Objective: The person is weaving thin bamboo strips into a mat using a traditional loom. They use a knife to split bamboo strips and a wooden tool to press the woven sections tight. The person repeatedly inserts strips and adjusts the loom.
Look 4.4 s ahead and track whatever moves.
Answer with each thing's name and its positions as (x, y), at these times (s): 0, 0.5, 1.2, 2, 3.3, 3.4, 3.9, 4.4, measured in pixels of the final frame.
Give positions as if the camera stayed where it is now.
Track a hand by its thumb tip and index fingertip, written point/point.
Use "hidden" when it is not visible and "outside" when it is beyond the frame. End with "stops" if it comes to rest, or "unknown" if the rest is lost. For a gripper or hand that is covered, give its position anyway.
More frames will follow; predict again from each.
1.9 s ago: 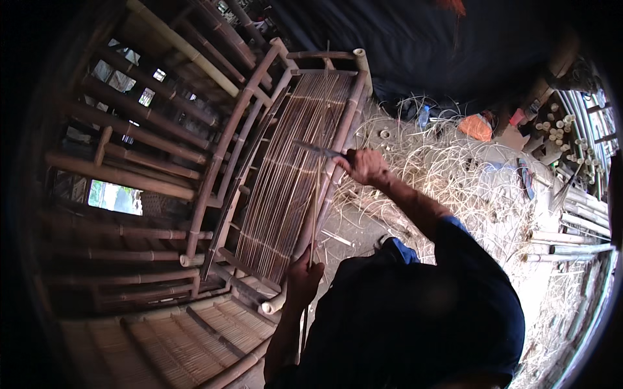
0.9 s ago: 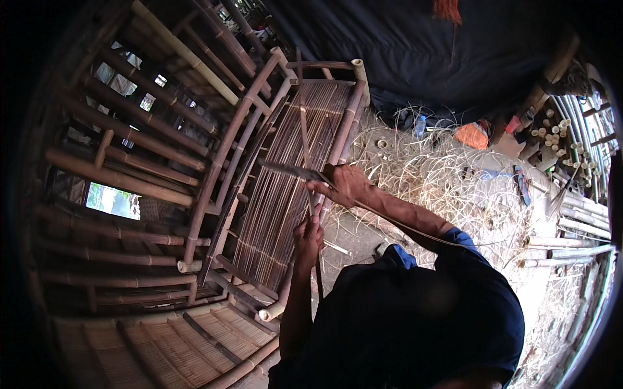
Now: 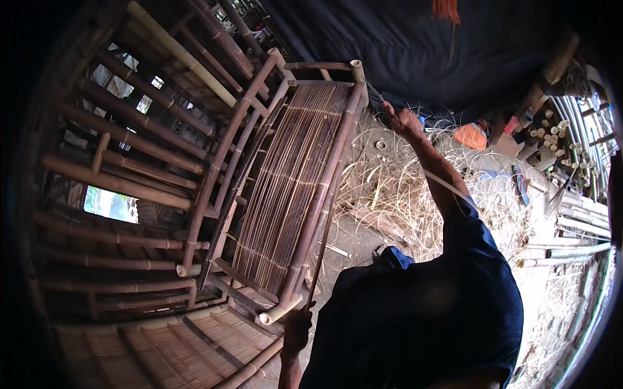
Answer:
large knife with dark handle: (380, 100) (337, 194) (336, 168) (311, 234) (353, 110) (348, 114) (312, 165) (321, 159)
long thin bamboo strip: (324, 238) (332, 221) (334, 199) (315, 209) (329, 200) (327, 196) (309, 198) (306, 205)
left hand: (308, 306)/(305, 291) (329, 240)/(341, 249) (274, 268)/(285, 267) (331, 227)/(327, 228) (330, 306)/(316, 285) (325, 307)/(315, 287) (312, 218)/(311, 207) (311, 247)/(313, 240)
right hand: (385, 106)/(397, 120) (330, 216)/(335, 222) (329, 184)/(333, 189) (331, 241)/(340, 230) (360, 117)/(371, 137) (358, 117)/(357, 142) (308, 181)/(322, 188) (332, 167)/(347, 169)

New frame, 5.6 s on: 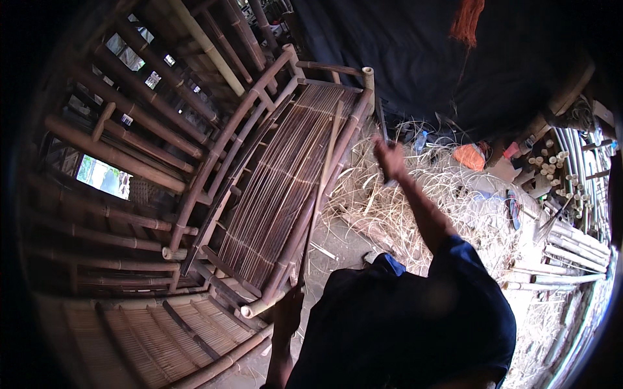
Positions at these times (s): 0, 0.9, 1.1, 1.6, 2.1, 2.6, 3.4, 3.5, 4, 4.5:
large knife with dark handle: (384, 131) (337, 175) (312, 229) (370, 115) (363, 153) (343, 139) (326, 178) (299, 198) (372, 104) (308, 211)
long thin bamboo strip: (315, 214) (331, 211) (322, 213) (332, 187) (306, 198) (327, 193) (315, 194) (308, 192) (332, 210) (307, 209)
left hand: (299, 292)/(302, 284) (328, 251)/(329, 242) (328, 235)/(330, 235) (304, 300)/(298, 283) (315, 262)/(310, 257) (316, 281)/(308, 258) (311, 220)/(310, 209) (310, 221)/(309, 210) (300, 286)/(298, 275) (295, 273)/(296, 268)
right hand: (374, 139)/(378, 155) (348, 187)/(367, 183) (332, 232)/(347, 223) (371, 129)/(390, 134) (367, 156)/(378, 163) (349, 152)/(365, 165) (314, 187)/(322, 195) (312, 207)/(329, 202) (376, 129)/(380, 119) (326, 208)/(341, 198)

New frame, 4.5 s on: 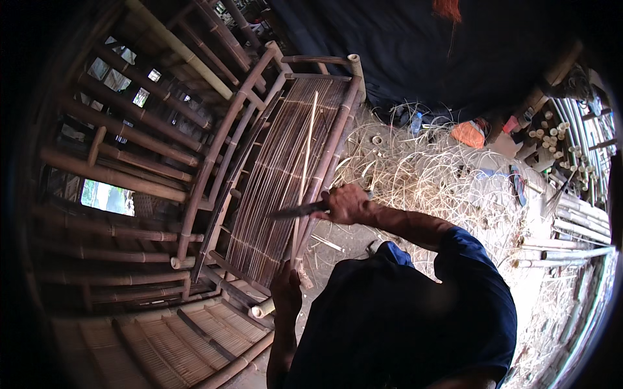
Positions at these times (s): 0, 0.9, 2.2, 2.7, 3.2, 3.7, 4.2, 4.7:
large knife with dark handle: (300, 210) (410, 87) (281, 141) (268, 120) (268, 106) (262, 106) (259, 105) (258, 100)
long thin bamboo strip: (299, 209) (328, 257) (267, 176) (253, 145) (252, 139) (241, 146) (237, 155) (234, 153)
left hand: (293, 273)/(294, 268) (306, 334)/(302, 324) (254, 218)/(251, 214) (224, 218)/(225, 227) (217, 213)/(218, 222) (211, 206)/(209, 217) (211, 209)/(208, 218) (207, 203)/(205, 214)
right hand: (317, 206)/(333, 193) (411, 98)/(423, 109) (273, 155)/(275, 159) (261, 131)/(263, 134) (263, 116)/(264, 120) (259, 116)/(260, 118) stops

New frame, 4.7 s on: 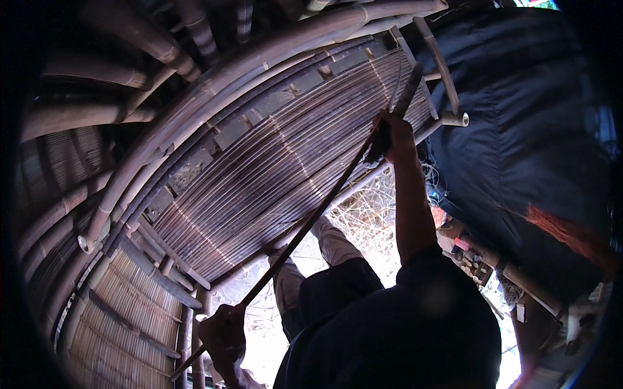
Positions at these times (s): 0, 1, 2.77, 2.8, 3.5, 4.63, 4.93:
large knife with dark handle: (402, 103) (342, 227) (330, 238) (330, 237) (341, 255) (362, 297) (373, 314)
long thin bamboo strip: hidden hidden hidden hidden (205, 166) outside outside
left hand: (240, 306)/(233, 320) (186, 178)/(187, 178) (187, 195)/(170, 193) (181, 198)/(168, 196) (173, 223)/(166, 217) unknown
right hand: (381, 110)/(378, 117) (345, 240)/(352, 247) (331, 252)/(337, 258) (332, 252)/(337, 256) (342, 278)/(350, 273) (354, 309)/(356, 310) (363, 325)/(366, 323)

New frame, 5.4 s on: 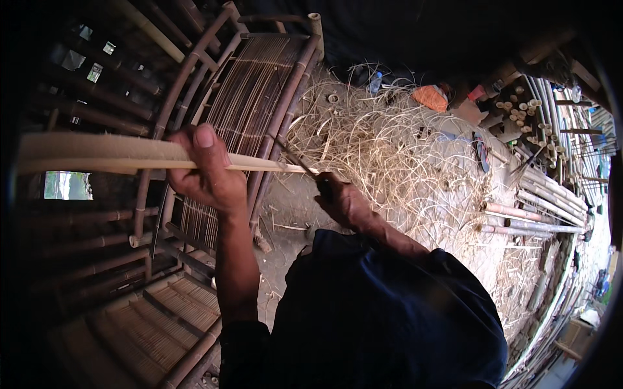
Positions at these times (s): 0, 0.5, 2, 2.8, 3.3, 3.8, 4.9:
large knife with dark handle: (302, 164) (297, 124) (285, 192) (309, 179) (310, 179) (336, 171) hidden
long thin bamboo strip: (175, 156) (207, 119) (262, 208) (267, 220) (268, 216) (281, 217) (181, 82)
left hand: (205, 127)/(207, 141) (244, 89)/(247, 116) (107, 272)/(125, 261) (104, 247)/(112, 241) (116, 250)/(122, 244) (106, 287)/(111, 276) (271, 83)/(248, 86)
right hand: (319, 199)/(322, 182) (320, 163)/(324, 145) (310, 201)/(305, 194) (322, 185)/(322, 182) (326, 187)/(326, 183) (350, 182)/(350, 180) (422, 285)/(423, 288)

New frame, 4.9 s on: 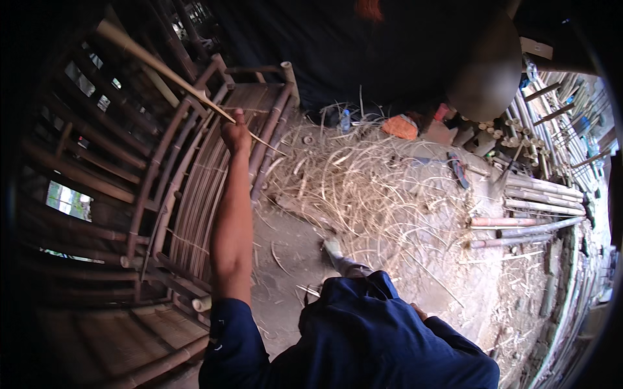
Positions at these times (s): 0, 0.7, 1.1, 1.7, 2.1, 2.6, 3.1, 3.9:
large knife with dark handle: hidden (429, 248) (385, 188) (363, 178) (360, 191) (343, 214) (341, 187) (355, 204)
long thin bamboo strip: (200, 95) (341, 256) (418, 221) (398, 179) (418, 194) (415, 211) (408, 195) (393, 216)
left hand: (258, 104)/(244, 107) (266, 313)/(289, 291) (395, 241)/(379, 234) (376, 216)/(360, 210) (408, 222)/(391, 210) (398, 272)/(384, 251) (387, 295)/(377, 260) (398, 339)/(385, 311)
right hand: (405, 312)/(407, 316) (426, 264)/(429, 265) (403, 226)/(404, 203) (379, 213)/(381, 198) (378, 209)/(380, 190) (372, 226)/(368, 205) (350, 202)/(351, 194) (363, 217)/(367, 222)

